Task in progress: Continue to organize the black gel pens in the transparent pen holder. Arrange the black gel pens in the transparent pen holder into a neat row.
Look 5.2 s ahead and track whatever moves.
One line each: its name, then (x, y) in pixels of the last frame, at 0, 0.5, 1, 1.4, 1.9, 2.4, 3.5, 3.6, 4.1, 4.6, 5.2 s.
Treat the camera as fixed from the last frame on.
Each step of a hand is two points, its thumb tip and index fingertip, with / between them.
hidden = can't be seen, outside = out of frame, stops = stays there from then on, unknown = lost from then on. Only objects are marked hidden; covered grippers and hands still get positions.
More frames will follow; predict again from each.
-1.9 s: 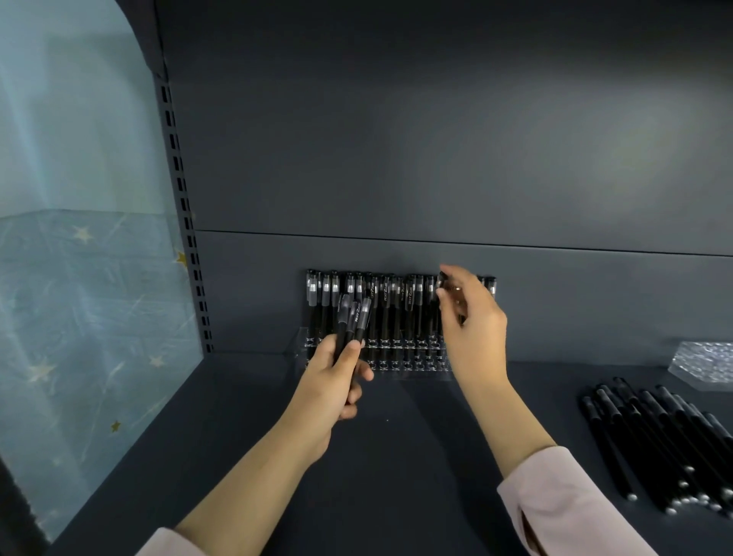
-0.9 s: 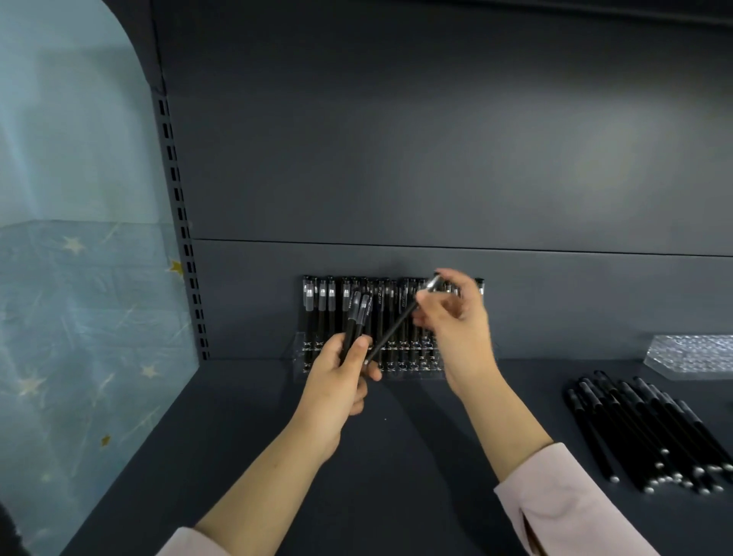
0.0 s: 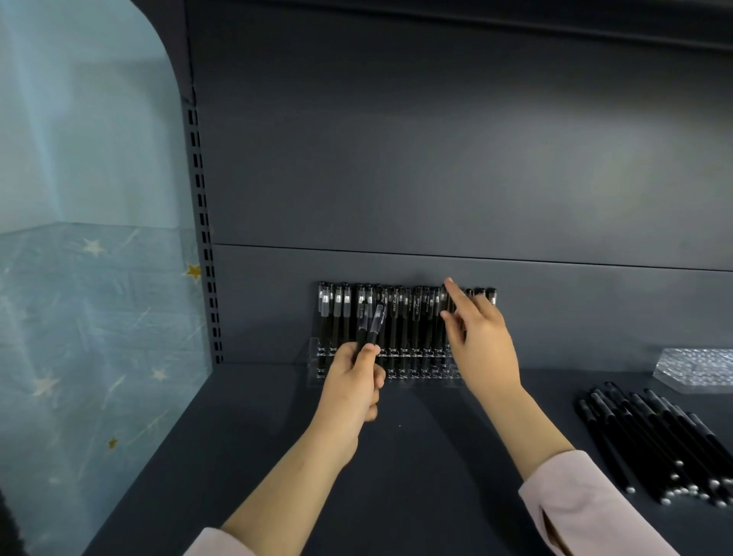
small bunch of black gel pens: (369, 332) (391, 331) hidden hidden hidden hidden hidden hidden hidden hidden hidden
black gel pen: hidden (400, 328) (485, 308) (466, 319) hidden hidden hidden hidden hidden hidden hidden
black gel pen: hidden hidden (381, 334) (382, 331) (392, 328) (459, 313) hidden hidden hidden hidden hidden
bunch of black gel pens: hidden hidden hidden hidden hidden hidden hidden hidden (630, 441) (613, 426) (618, 417)
left hand: (370, 347)/(380, 350) (393, 345)/(406, 347) (377, 348)/(388, 353) (376, 346)/(389, 348) (384, 343)/(401, 347) (416, 376)/(412, 335) (419, 386)/(408, 344) (437, 380)/(425, 346) (649, 421)/(576, 411) (641, 424)/(568, 400) (637, 428)/(599, 422)
right hand: (448, 311)/(448, 280) (410, 311)/(403, 309) (517, 287)/(532, 282) (477, 299)/(479, 289) (439, 299)/(434, 289) (472, 284)/(487, 267) (477, 317)/(482, 282) (499, 325)/(501, 293) (650, 405)/(641, 396) (649, 398)/(640, 400) (647, 394)/(645, 402)

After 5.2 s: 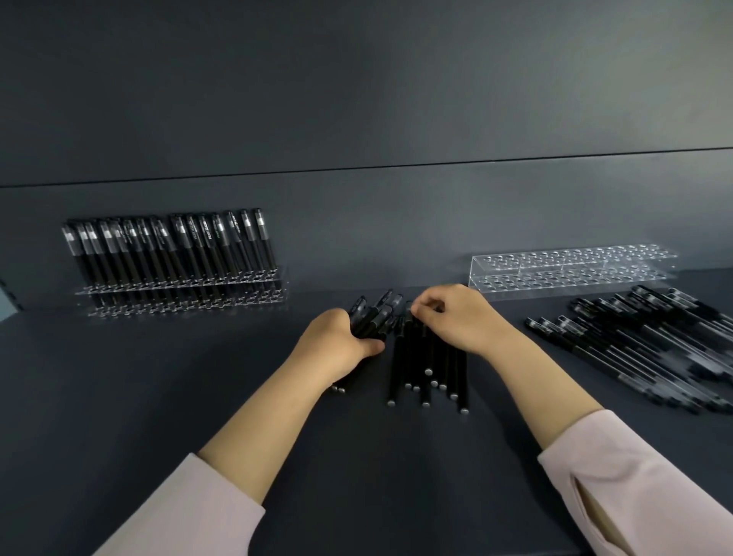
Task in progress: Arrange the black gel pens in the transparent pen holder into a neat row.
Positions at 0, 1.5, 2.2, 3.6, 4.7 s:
bunch of black gel pens: (366, 330) (165, 278) (145, 291) (150, 295) (146, 299)
black gel pen: hidden (252, 220) (231, 249) hidden hidden
left hand: (383, 339)/(354, 336) (187, 267)/(197, 271) (159, 273)/(172, 270) (171, 278)/(180, 274) (172, 280)/(174, 280)
right hand: (412, 304)/(410, 313) (270, 198)/(280, 179) (232, 235)/(227, 207) (235, 222)/(237, 208) (262, 191)/(263, 179)

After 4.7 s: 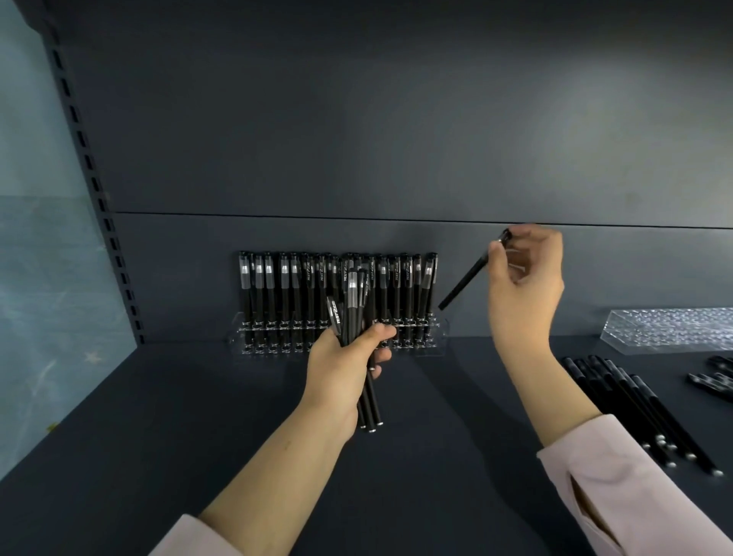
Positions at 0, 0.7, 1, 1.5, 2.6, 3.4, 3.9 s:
bunch of black gel pens: (357, 342) (356, 350) (364, 339) (335, 329) (175, 343) (188, 327) (182, 346)
black gel pen: (474, 271) (448, 289) (435, 293) hidden hidden hidden hidden
black gel pen: hidden hidden hidden (372, 300) (233, 279) hidden hidden
black gel pen: hidden hidden hidden hidden hidden (222, 319) (264, 277)
left hand: (383, 323)/(377, 323) (379, 326)/(382, 326) (390, 323)/(391, 319) (365, 308)/(362, 308) (183, 329)/(188, 323) (213, 305)/(219, 298) (197, 330)/(207, 330)
right hand: (499, 244)/(510, 233) (458, 264)/(461, 254) (441, 281)/(436, 253) (381, 265)/(389, 257) (244, 264)/(244, 226) (226, 280)/(237, 268) (286, 249)/(287, 227)

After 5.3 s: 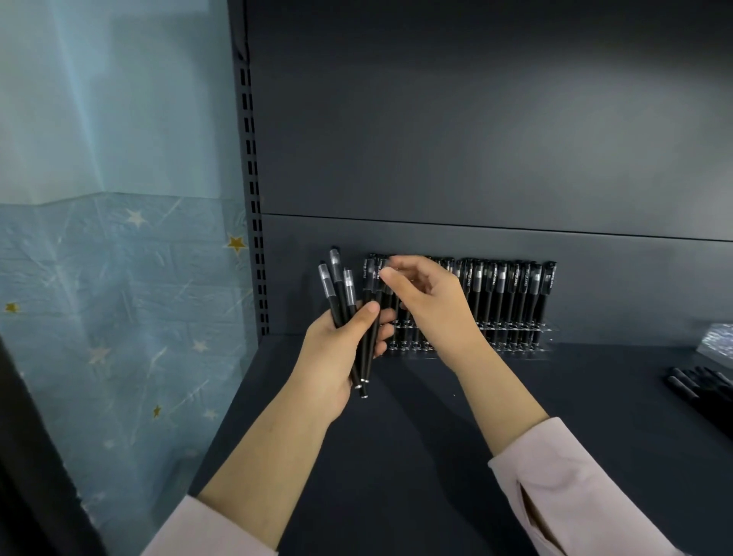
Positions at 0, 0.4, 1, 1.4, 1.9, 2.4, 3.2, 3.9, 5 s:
bunch of black gel pens: (349, 322) (333, 331) (333, 322) (335, 323) (359, 319) (359, 321) (356, 319) (364, 321) (364, 311)
black gel pen: (373, 320) (427, 278) (409, 290) hidden hidden hidden hidden hidden hidden
black gel pen: hidden hidden hidden (348, 306) (384, 298) (444, 272) (422, 293) hidden hidden
black gel pen: hidden hidden hidden hidden hidden hidden hidden (382, 300) (442, 283)
left hand: (377, 304)/(380, 301) (349, 313)/(357, 315) (345, 311)/(352, 306) (346, 311)/(351, 309) (377, 305)/(382, 296) (371, 308)/(381, 313) (365, 310)/(373, 311) (375, 310)/(386, 313) (371, 309)/(387, 319)
right hand: (384, 271)/(383, 265) (448, 245)/(462, 229) (419, 271)/(416, 247) (405, 282)/(398, 250) (387, 268)/(395, 250) (458, 252)/(481, 226) (428, 280)/(429, 247) (393, 274)/(390, 266) (447, 266)/(452, 251)

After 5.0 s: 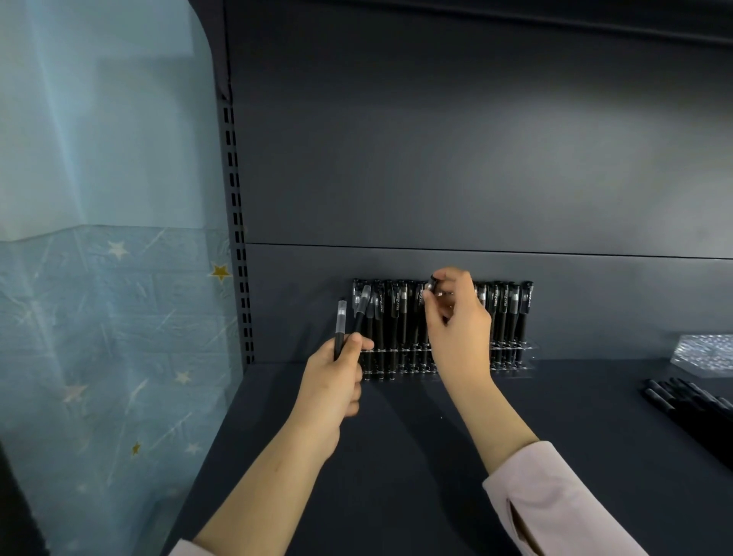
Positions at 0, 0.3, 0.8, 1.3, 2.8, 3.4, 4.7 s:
black gel pen: hidden hidden (377, 321) (433, 305) hidden hidden hidden
black gel pen: hidden hidden (354, 337) (353, 339) (449, 307) (454, 308) hidden
left hand: (355, 335)/(372, 344) (357, 333)/(371, 347) (372, 335)/(382, 352) (370, 327)/(374, 350) (380, 371)/(380, 341) (370, 375)/(376, 352) (445, 315)/(443, 289)
right hand: (428, 291)/(431, 276) (410, 307)/(407, 282) (393, 296)/(394, 291) (452, 277)/(468, 265) (460, 272)/(476, 262) (462, 287)/(457, 269) (529, 318)/(532, 289)

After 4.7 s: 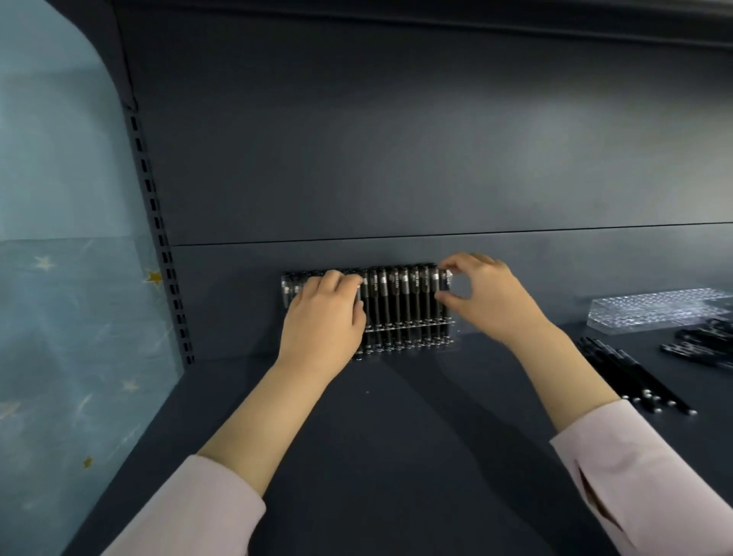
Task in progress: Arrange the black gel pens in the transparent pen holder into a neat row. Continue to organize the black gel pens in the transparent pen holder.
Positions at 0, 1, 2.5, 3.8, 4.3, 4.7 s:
bunch of black gel pens: (630, 374) (578, 373) (540, 333) (329, 331) stops
black gel pen: hidden hidden (611, 329) (381, 292) hidden hidden
left hand: (357, 296)/(358, 272) (644, 367)/(569, 340) (616, 320)/(612, 333) (352, 308)/(354, 311) (348, 320)/(351, 313) (356, 316)/(355, 314)
right hand: (437, 292)/(440, 266) (618, 333)/(611, 338) (609, 304)/(616, 304) (385, 287)/(386, 260) (375, 300)/(366, 265) (375, 286)/(369, 270)

